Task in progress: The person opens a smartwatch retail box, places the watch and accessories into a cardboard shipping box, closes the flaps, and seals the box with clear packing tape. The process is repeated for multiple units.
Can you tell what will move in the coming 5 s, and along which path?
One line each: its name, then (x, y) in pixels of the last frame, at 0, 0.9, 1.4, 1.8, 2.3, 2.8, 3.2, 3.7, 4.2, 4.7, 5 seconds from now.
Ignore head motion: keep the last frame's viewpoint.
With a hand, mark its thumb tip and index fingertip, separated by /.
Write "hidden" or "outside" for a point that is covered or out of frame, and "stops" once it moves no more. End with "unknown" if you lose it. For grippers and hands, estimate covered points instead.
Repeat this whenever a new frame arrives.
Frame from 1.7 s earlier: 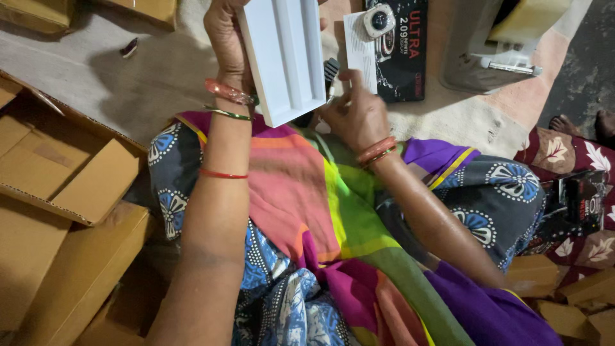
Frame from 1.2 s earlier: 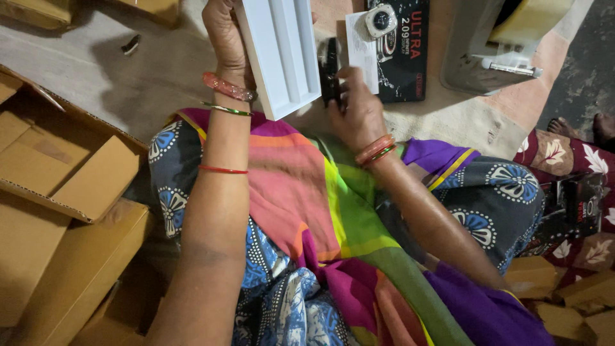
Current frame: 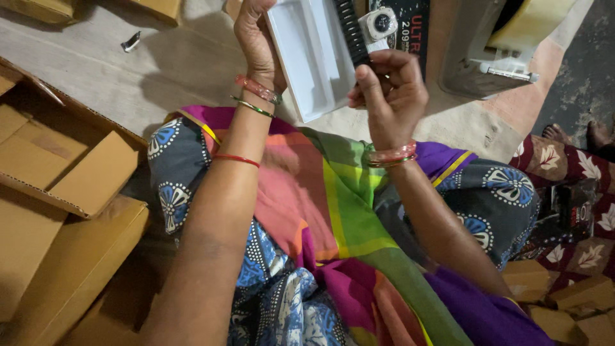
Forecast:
white plastic watch box tray: (309, 53) (291, 51) (309, 60) (328, 79) (302, 59) (314, 59) (323, 59) (320, 58) (326, 61) (312, 56) (309, 56)
black ribbed watch strap: (352, 34) (312, 33) (328, 57) hidden hidden hidden hidden hidden hidden hidden hidden
black watch strap with metal buckle: hidden (332, 96) (395, 51) (340, 97) (327, 55) (337, 53) (344, 52) (338, 49) (345, 56) (331, 48) (326, 29)
white charging cable: hidden hidden (354, 91) (354, 91) (354, 91) (357, 74) (360, 57) (320, 78) (322, 85) (312, 77) (312, 77)
smartwatch body: (381, 23) (381, 23) (381, 23) (381, 23) (381, 23) (381, 23) (381, 23) (381, 23) (386, 22) (396, 26) (362, 47)
left hand: outside/(271, 2) outside/(235, 3) outside (328, 19)/(332, 28) outside unknown
right hand: (363, 65)/(375, 56) (332, 104)/(334, 92) (427, 46)/(424, 44) (349, 83)/(357, 54) (379, 73)/(390, 56) (344, 99)/(350, 80) (358, 66)/(367, 54) (388, 60)/(397, 43) (372, 50)/(369, 21) (435, 5)/outside (457, 3)/(356, 3)

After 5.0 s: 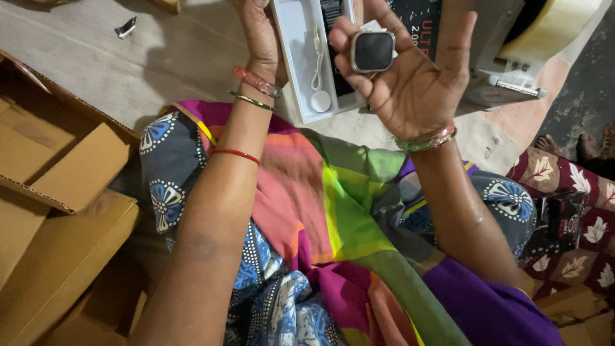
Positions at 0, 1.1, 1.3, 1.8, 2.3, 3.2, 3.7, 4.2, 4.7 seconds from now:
white plastic watch box tray: (315, 56) (317, 57) (319, 57) (335, 61) (322, 58) (328, 59) (319, 43) (320, 45) (334, 55)
black watch strap with metal buckle: (334, 29) (340, 32) (343, 33) (350, 73) (350, 75) (349, 78) (337, 46) (337, 49) (351, 74)
white charging cable: (318, 77) (320, 83) (322, 81) (328, 99) (325, 97) (325, 97) (317, 74) (317, 77) (324, 111)
smartwatch body: (373, 51) (385, 86) (386, 91) (360, 48) outside (303, 2) outside outside outside
white paper leaflet: (372, 27) (372, 27) (372, 27) hidden hidden hidden (364, 68) (388, 42) (322, 51)
left hand: outside outside outside (301, 4)/(327, 7) outside outside outside outside outside
right hand: (476, 14)/(372, 5) (421, 31)/(360, 56) (424, 41)/(364, 64) (373, 36)/(376, 21) outside (332, 9)/outside (368, 99)/(390, 74) (399, 73)/(409, 68) (354, 74)/(368, 73)

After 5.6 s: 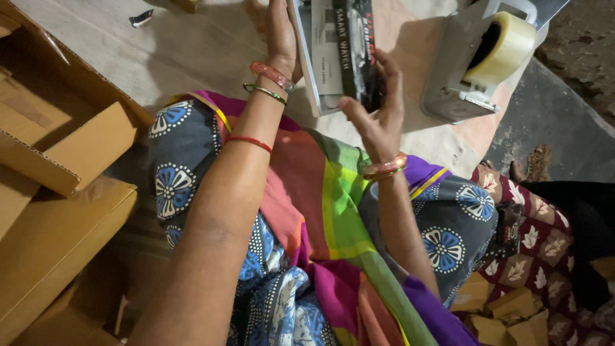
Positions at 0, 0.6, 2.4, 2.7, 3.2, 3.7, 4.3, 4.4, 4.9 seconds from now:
white plastic watch box tray: (322, 56) (307, 54) hidden hidden hidden hidden hidden hidden hidden
black ULTRA smartwatch box lid: (357, 50) (337, 51) (510, 52) (546, 79) (547, 94) (490, 80) (478, 84) (479, 88) (484, 110)
small brown cardboard shipping box: hidden hidden outside (325, 65) (342, 69) (372, 86) (352, 91) (351, 95) (350, 66)
left hand: outside outside/(319, 7) outside (313, 12)/outside (311, 91)/(337, 56) (352, 114)/(349, 107) (323, 90)/(335, 23) (321, 87)/(331, 20) (325, 59)/(335, 14)
right hand: (343, 101)/(379, 54) (317, 109)/(352, 58) (493, 95)/(510, 73) (521, 101)/(537, 82) (509, 102)/(528, 92) (467, 90)/(495, 77) (460, 93)/(483, 85) (466, 96)/(490, 86) (508, 116)/(523, 104)

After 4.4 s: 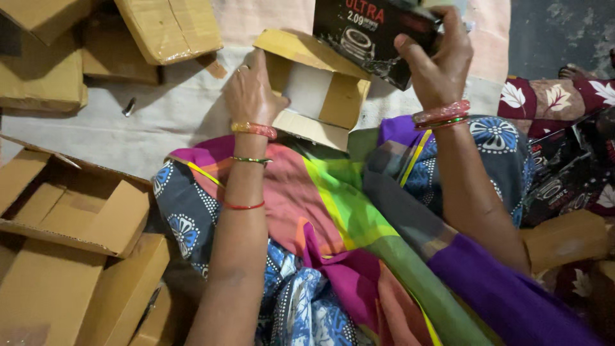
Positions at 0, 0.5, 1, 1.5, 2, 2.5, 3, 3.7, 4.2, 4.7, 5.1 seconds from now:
black ULTRA smartwatch box lid: (373, 35) (377, 57) (368, 57) (312, 59) (311, 44) (311, 57) (311, 57) (311, 57) hidden hidden hidden
small brown cardboard shipping box: (311, 90) (298, 66) (298, 66) (317, 71) (312, 84) (319, 66) (319, 66) (315, 65) (314, 65) (299, 58) (294, 57)
left hand: (282, 97)/(256, 43) (275, 73)/(260, 35) (261, 67)/(273, 26) (281, 95)/(279, 28) (285, 94)/(278, 28) (279, 89)/(283, 50) (278, 74)/(272, 29) (292, 81)/(252, 33) (278, 72)/(267, 54) (282, 71)/(260, 39) (312, 91)/(303, 39)
right hand: (403, 37)/(423, 12) (443, 36)/(454, 14) (411, 38)/(426, 20) (358, 28)/(343, 31) (322, 91)/(329, 87) (390, 68)/(393, 40) (372, 64)/(378, 43) (345, 103)/(357, 49) (363, 78)/(381, 33) (354, 69)/(355, 36) (348, 73)/(348, 41)

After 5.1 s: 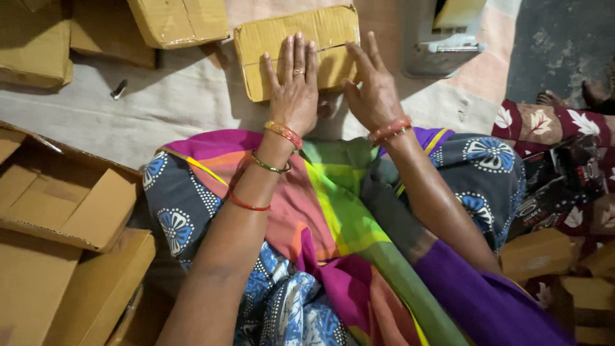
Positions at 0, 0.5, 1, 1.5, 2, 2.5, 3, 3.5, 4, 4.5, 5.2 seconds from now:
small brown cardboard shipping box: (298, 53) (297, 58) (296, 58) (296, 59) (295, 61) (290, 62) (292, 67) (295, 59) (306, 60) (308, 49) (303, 62)
strip of clear packing tape: hidden (451, 50) (454, 57) (450, 82) (323, 71) (286, 66) (280, 67) (294, 63) (307, 60) hidden hidden
left hand: (312, 91)/(309, 36) (306, 82)/(309, 46) (306, 86)/(308, 46) (312, 77)/(290, 29) (284, 71)/(255, 29) (265, 73)/(267, 65) (252, 67)/(239, 45) (252, 69)/(231, 53) (259, 67)/(254, 65) (244, 51)/(250, 40) (259, 46)/(245, 66)
right hand: (352, 77)/(355, 44) (452, 43)/(458, 48) (472, 59)/(468, 59) (446, 79)/(451, 82) (328, 76)/(330, 69) (294, 64)/(299, 44) (286, 60)/(296, 9) (260, 24)/outside (346, 27)/(358, 16) (400, 16)/(369, 26) (262, 51)/(251, 11)

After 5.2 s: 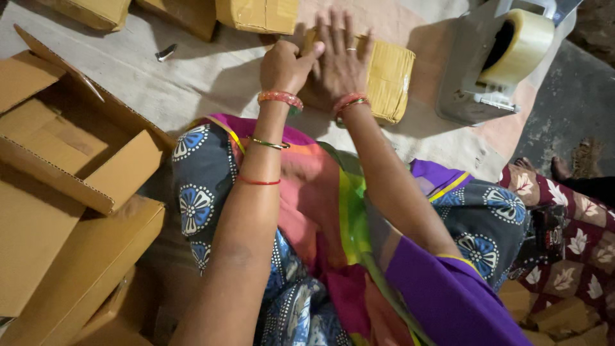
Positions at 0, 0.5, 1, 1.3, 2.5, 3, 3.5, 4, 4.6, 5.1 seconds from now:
small brown cardboard shipping box: (357, 75) (354, 78) (370, 59) (350, 97) (358, 80) (364, 83) (357, 81) (359, 83) (471, 137) (546, 271)
strip of clear packing tape: hidden hidden hidden hidden (359, 81) (358, 81) (357, 82) (360, 83) (472, 132) hidden
left hand: (321, 47)/(297, 62) (323, 66)/(297, 71) (303, 25)/(309, 27) (303, 39)/(304, 44) (321, 49)/(308, 30) (316, 45)/(311, 36) (323, 49)/(311, 32) (324, 53)/(312, 34) (348, 70)/(367, 67) (339, 57)/(338, 57)
right hand: (319, 53)/(324, 12) (402, 72)/(425, 56) (462, 77)/(445, 63) (412, 90)/(417, 73) (394, 71)/(419, 43) (324, 65)/(345, 33) (383, 71)/(412, 44) (387, 74)/(425, 61) (512, 160)/(557, 129) (548, 272)/(559, 271)

